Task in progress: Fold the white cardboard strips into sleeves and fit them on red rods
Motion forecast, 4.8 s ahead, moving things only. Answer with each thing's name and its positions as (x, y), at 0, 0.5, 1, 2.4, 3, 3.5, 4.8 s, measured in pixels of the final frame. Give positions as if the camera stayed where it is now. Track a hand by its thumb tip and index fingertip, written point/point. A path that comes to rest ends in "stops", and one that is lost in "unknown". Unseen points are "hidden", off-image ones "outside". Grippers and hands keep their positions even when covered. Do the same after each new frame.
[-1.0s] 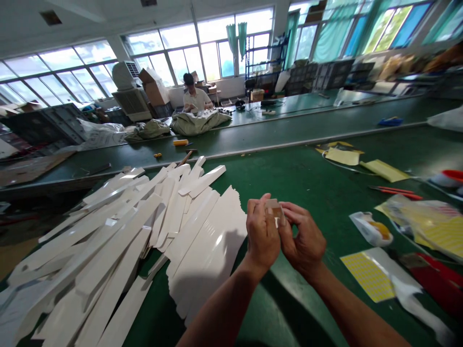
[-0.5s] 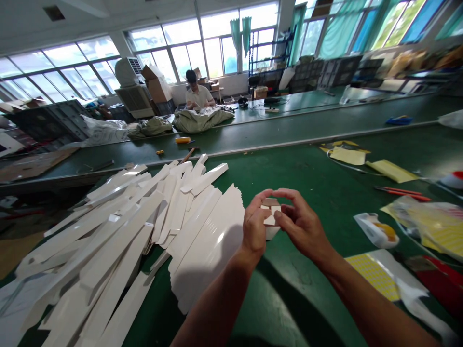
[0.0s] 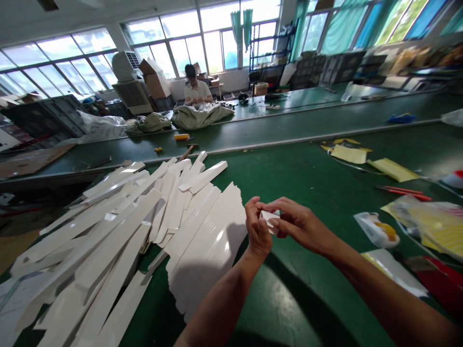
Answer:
white cardboard sleeve: (270, 222) (287, 214) (281, 224) hidden (167, 280) stops
white cardboard sleeve: hidden hidden hidden (226, 244) (240, 222) (285, 214) (289, 218)
left hand: (259, 219)/(257, 199) (310, 231)/(275, 198) (299, 233)/(265, 199) (179, 199)/(161, 180) (242, 244)/(229, 225) (281, 237)/(268, 213) unknown
right hand: (273, 219)/(263, 212) (282, 210)/(278, 207) (281, 223)/(283, 214) (277, 205)/(286, 217) (256, 225)/(258, 229) (278, 197)/(272, 193) (293, 215)/(293, 209)

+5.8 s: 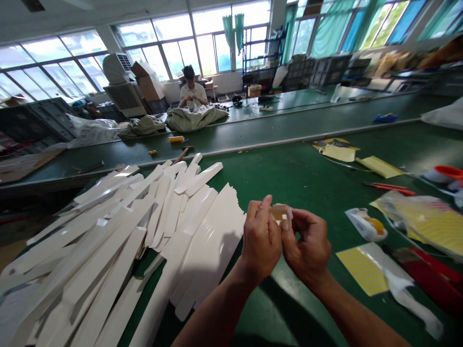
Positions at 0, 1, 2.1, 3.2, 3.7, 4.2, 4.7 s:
white cardboard sleeve: (281, 218) (271, 220) (271, 223) (157, 272) stops
white cardboard sleeve: hidden hidden hidden (224, 248) (246, 227) (275, 223) (261, 210)
left hand: (270, 214)/(275, 196) (260, 210)/(266, 204) (299, 234)/(258, 201) (210, 228)/(200, 212) (253, 241)/(237, 222) (275, 237)/(266, 215) (268, 217)/(256, 210)
right hand: (283, 222)/(292, 207) (283, 216)/(269, 213) (275, 220)/(277, 219) (264, 221)/(278, 229) (261, 225)/(260, 225) (272, 206)/(267, 200) (261, 247)/(261, 230)

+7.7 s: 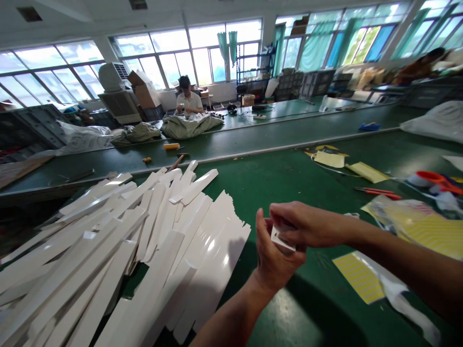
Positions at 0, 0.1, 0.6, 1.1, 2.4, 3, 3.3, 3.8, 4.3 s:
white cardboard sleeve: hidden hidden hidden (220, 270) (264, 235) (251, 221) (264, 222) (276, 232) (275, 229)
left hand: (299, 240)/(261, 212) (299, 239)/(260, 212) (292, 243)/(261, 216) (165, 205)/(144, 185) (277, 250)/(262, 223) (267, 229)/(253, 220) (269, 229)/(260, 226) (275, 234)/(274, 219) unknown
right hand: (283, 236)/(280, 232) (282, 234)/(283, 236) (277, 234)/(284, 232) (266, 226)/(276, 235) (252, 211)/(254, 206) (267, 246)/(263, 229) (269, 231)/(269, 214) (286, 231)/(290, 241) (281, 226)/(279, 225)

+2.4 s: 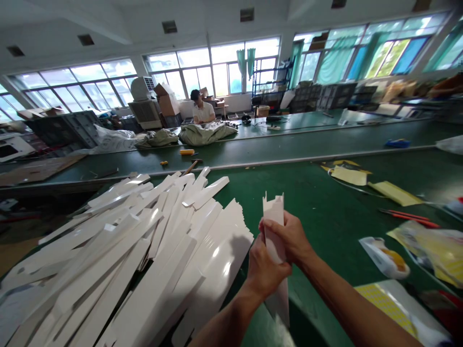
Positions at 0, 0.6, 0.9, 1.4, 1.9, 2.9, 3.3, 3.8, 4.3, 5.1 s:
white cardboard sleeve: (275, 246) (262, 231) (275, 232) (287, 243) (285, 240) (276, 228) (278, 233) (284, 227) (287, 244) (283, 242)
left hand: (287, 264)/(273, 235) (278, 241)/(263, 230) (280, 241)/(270, 237) (286, 245)/(286, 230) unknown
right hand: (264, 220)/(265, 216) (277, 259)/(274, 241) (281, 242)/(281, 225) (298, 244)/(302, 255) (293, 239)/(291, 237) (286, 230)/(282, 227) (284, 224)/(274, 216) (292, 223)/(280, 223) (290, 247)/(287, 240) (285, 240)/(289, 245)

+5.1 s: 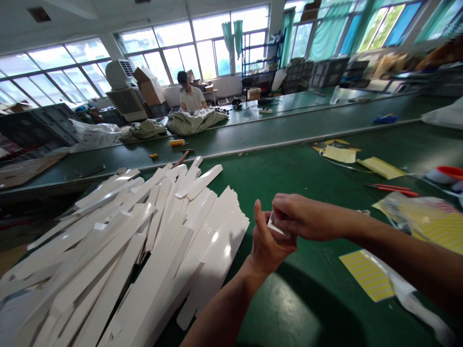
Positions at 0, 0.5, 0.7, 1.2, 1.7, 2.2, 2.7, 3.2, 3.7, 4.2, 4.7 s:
white cardboard sleeve: (276, 225) (274, 228) (272, 227) (153, 212) (114, 251) hidden hidden hidden hidden hidden hidden
white cardboard sleeve: hidden hidden hidden (222, 259) (230, 247) (260, 232) (276, 230) (268, 207) (269, 210) (274, 208) (272, 211)
left hand: (294, 230)/(257, 202) (294, 235)/(257, 206) (289, 235)/(253, 207) (192, 197)/(175, 173) (239, 249)/(225, 234) (258, 241)/(260, 230) (293, 245)/(277, 226) (290, 230)/(275, 219) (265, 212)/(259, 199) (272, 213)/(268, 195) (267, 206)/(271, 192)
right hand: (278, 223)/(282, 228) (274, 227)/(282, 222) (269, 224)/(280, 220) (255, 213)/(269, 220) (254, 235)/(265, 244) (252, 217)/(261, 211) (272, 216)/(267, 201) (264, 245)/(269, 236) unknown

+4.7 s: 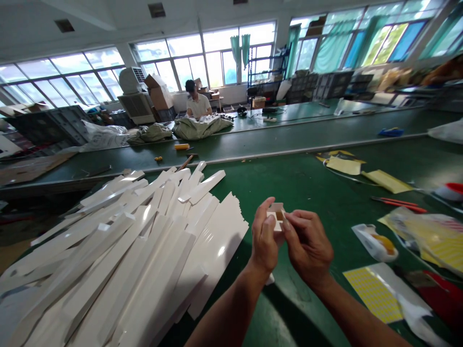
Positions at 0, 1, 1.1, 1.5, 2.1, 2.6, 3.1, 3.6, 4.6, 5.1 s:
white cardboard sleeve: (276, 220) (278, 233) (279, 234) (278, 231) (277, 235) (276, 237) (224, 220) (135, 245) stops
white cardboard sleeve: hidden hidden hidden hidden hidden hidden hidden (233, 239) (279, 230) (263, 218)
left hand: (270, 214)/(274, 200) (314, 256)/(264, 206) (315, 252)/(265, 207) (310, 242)/(264, 208) (308, 250)/(260, 212) (307, 257)/(257, 213) (237, 211)/(216, 187) (239, 250)/(227, 235) (287, 255)/(274, 221) (279, 231)/(268, 226)
right hand: (287, 223)/(282, 218) (280, 230)/(275, 228) (280, 233)/(278, 227) (282, 229)/(283, 229) (281, 236)/(285, 233) (277, 234)/(283, 230) (278, 204)/(287, 216) (261, 240)/(271, 249) (270, 234)/(266, 211) (260, 262)/(256, 239)

